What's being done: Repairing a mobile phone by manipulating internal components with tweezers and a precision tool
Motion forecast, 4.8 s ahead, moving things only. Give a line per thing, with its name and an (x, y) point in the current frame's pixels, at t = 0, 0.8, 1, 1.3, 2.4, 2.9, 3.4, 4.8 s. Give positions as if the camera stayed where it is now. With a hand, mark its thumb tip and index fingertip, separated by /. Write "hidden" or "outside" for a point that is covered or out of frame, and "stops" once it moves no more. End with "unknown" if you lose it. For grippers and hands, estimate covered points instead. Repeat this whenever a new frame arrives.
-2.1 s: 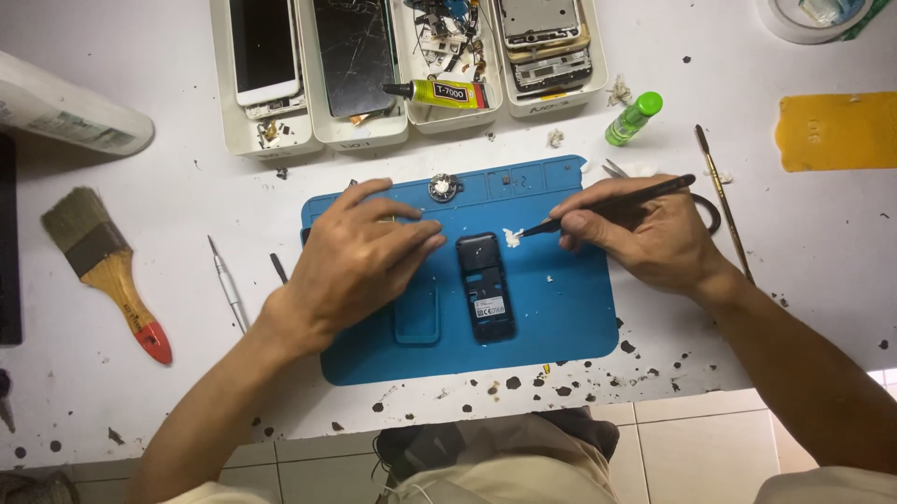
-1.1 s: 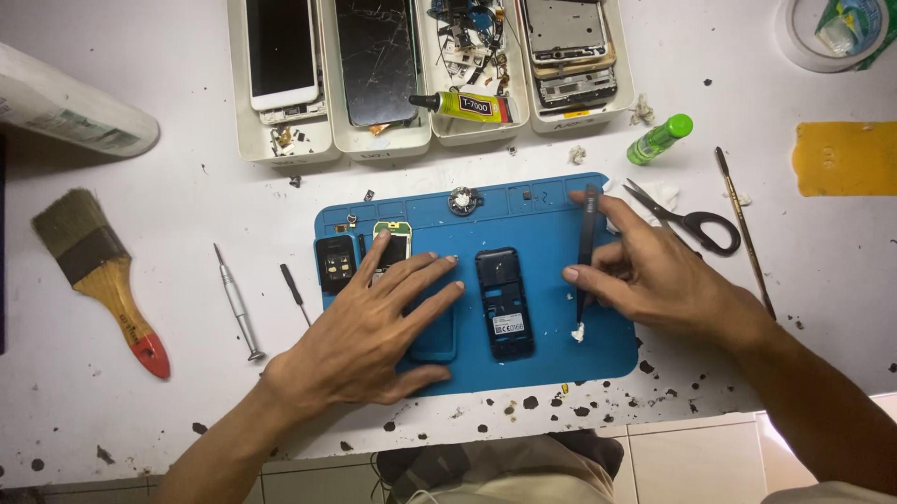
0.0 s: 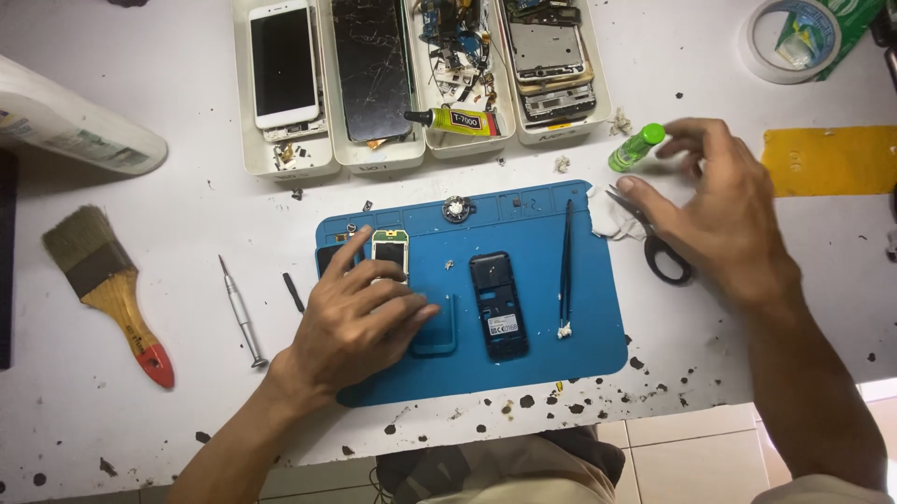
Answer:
small green bottle: (635, 148) (541, 246) (538, 242) (537, 242) (530, 248) (549, 245) (658, 115) (650, 129)
left hand: (441, 316)/(423, 311) (511, 258)/(531, 234) (519, 258)/(527, 234) (510, 247)/(527, 235) (496, 246)/(500, 198) (561, 233)/(556, 189) (497, 194)/(489, 124) (466, 333)/(455, 270)
right hand: (621, 190)/(668, 130) (528, 269)/(508, 234) (531, 266)/(523, 228) (533, 253)/(518, 227) (542, 262)/(526, 234) (545, 266)/(551, 221) (648, 137)/(662, 88) (546, 272)/(571, 294)

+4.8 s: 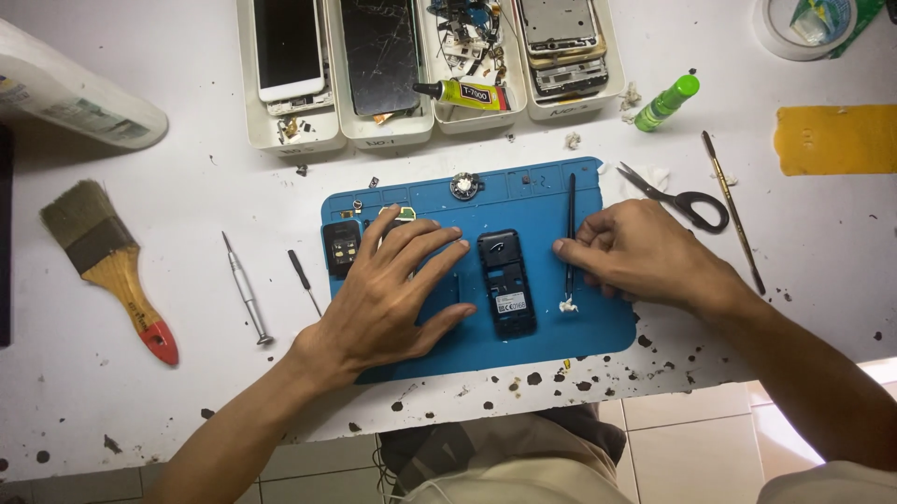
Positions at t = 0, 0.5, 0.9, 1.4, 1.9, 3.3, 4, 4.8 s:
black tweezers: (570, 238) (627, 179) (666, 244) (641, 264) (613, 245) (569, 231) (564, 216) (562, 218)
small white tissue wad: (568, 305) (568, 305) (568, 305) (578, 302) (527, 259) (493, 252) (494, 241) (491, 243)
left hand: (476, 311)/(465, 247) (496, 334)/(472, 241) (493, 328)/(475, 246) (493, 325)/(475, 246) (509, 344)/(475, 235) (507, 339)/(515, 321) stops
right hand: (555, 251)/(581, 273) (598, 230)/(586, 216) (634, 291)/(625, 265) (617, 304)/(607, 278) (578, 268)/(571, 249) (552, 257)/(543, 241) (554, 249)/(545, 232) (552, 249)/(541, 232)

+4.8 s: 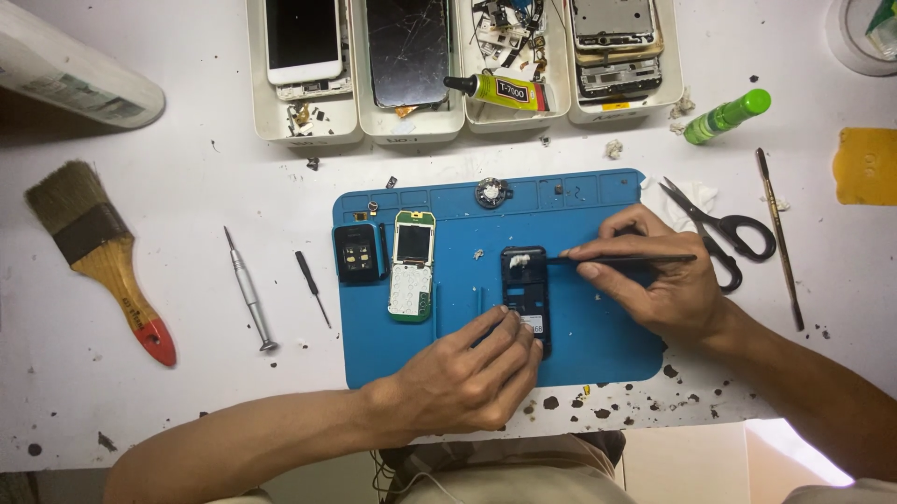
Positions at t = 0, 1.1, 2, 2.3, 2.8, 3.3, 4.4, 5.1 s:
black tweezers: (617, 259) (615, 262) (628, 249) (597, 256) (599, 265) (594, 269) (594, 254) (601, 258)
small white tissue wad: (519, 260) (517, 263) (526, 268) (508, 284) (506, 274) (502, 277) (502, 254) (510, 264)
right hand: (584, 270)/(573, 250) (582, 273)/(573, 251) (598, 264)/(589, 246) (567, 270)/(556, 258) (569, 276)/(560, 256) (567, 282)/(555, 260) (564, 263)/(556, 242) (570, 268)/(562, 250)

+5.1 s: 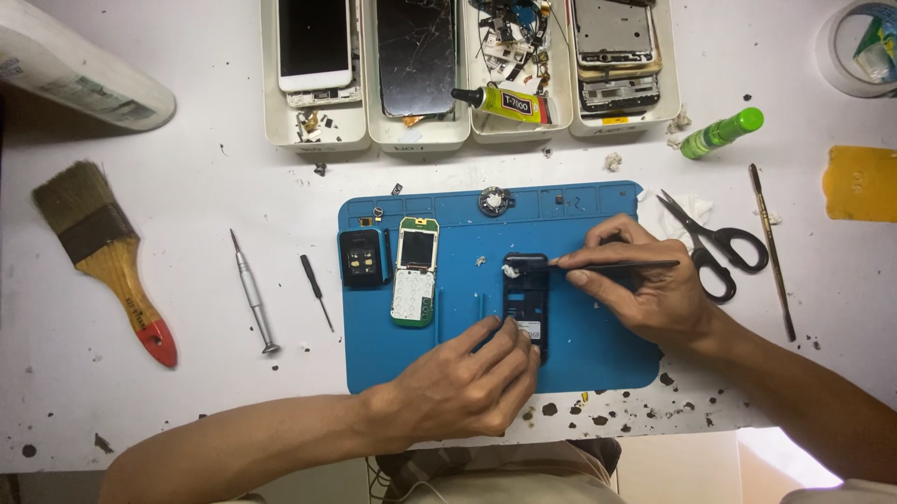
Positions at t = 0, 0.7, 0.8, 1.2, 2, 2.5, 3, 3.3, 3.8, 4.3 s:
black tweezers: (600, 266) (621, 265) (621, 265) (609, 261) (609, 262) (609, 259) (607, 260) (604, 261) stops
right hand: (570, 276)/(562, 258) (590, 270)/(583, 254) (589, 274)/(583, 256) (582, 272)/(574, 250) (582, 273)/(572, 252) (581, 271)/(574, 250) (580, 270)/(569, 248) stops

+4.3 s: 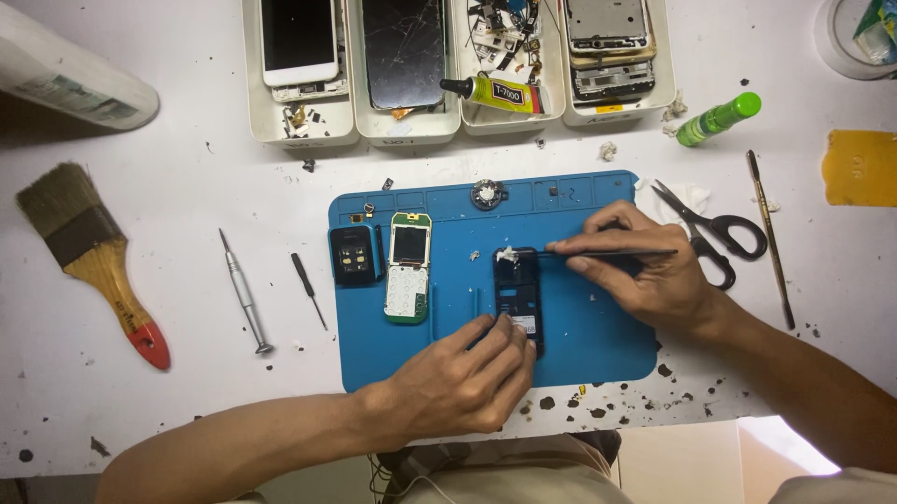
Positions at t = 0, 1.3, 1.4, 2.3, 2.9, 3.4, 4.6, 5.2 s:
black tweezers: (596, 252) (613, 248) (613, 250) (618, 251) (625, 248) (615, 255) (622, 253) (624, 248)
small white tissue wad: (507, 255) (521, 259) (520, 263) (528, 268) (526, 268) (519, 265) (532, 272) (534, 265)
right hand: (570, 263)/(559, 242) (585, 263)/(573, 240) (584, 268)/(572, 245) (589, 264)/(576, 246) (597, 259)/(585, 245) (588, 269)/(578, 248) (594, 267)/(582, 250) (597, 256)/(586, 243)

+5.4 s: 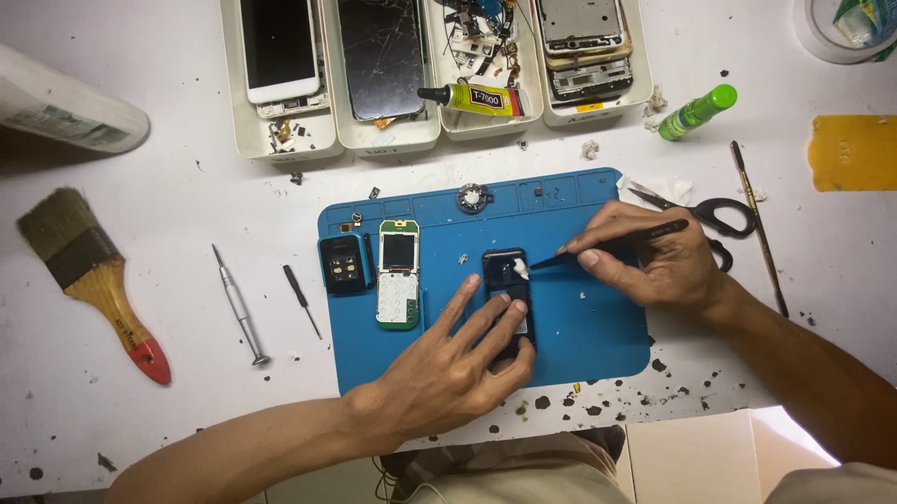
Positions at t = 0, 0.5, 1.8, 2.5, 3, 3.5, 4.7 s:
black tweezers: (608, 245) (595, 236) (599, 228) (589, 239) (585, 244) (583, 244) (570, 236)
small white tissue wad: (520, 267) (508, 249) (513, 245) (500, 252) (497, 257) (494, 257) (487, 257)
right hand: (583, 260)/(569, 246) (570, 248)/(558, 231) (573, 237)/(564, 224) (565, 252)/(551, 235) (559, 257)/(551, 239) (557, 258)/(547, 238) (546, 247)/(535, 234)

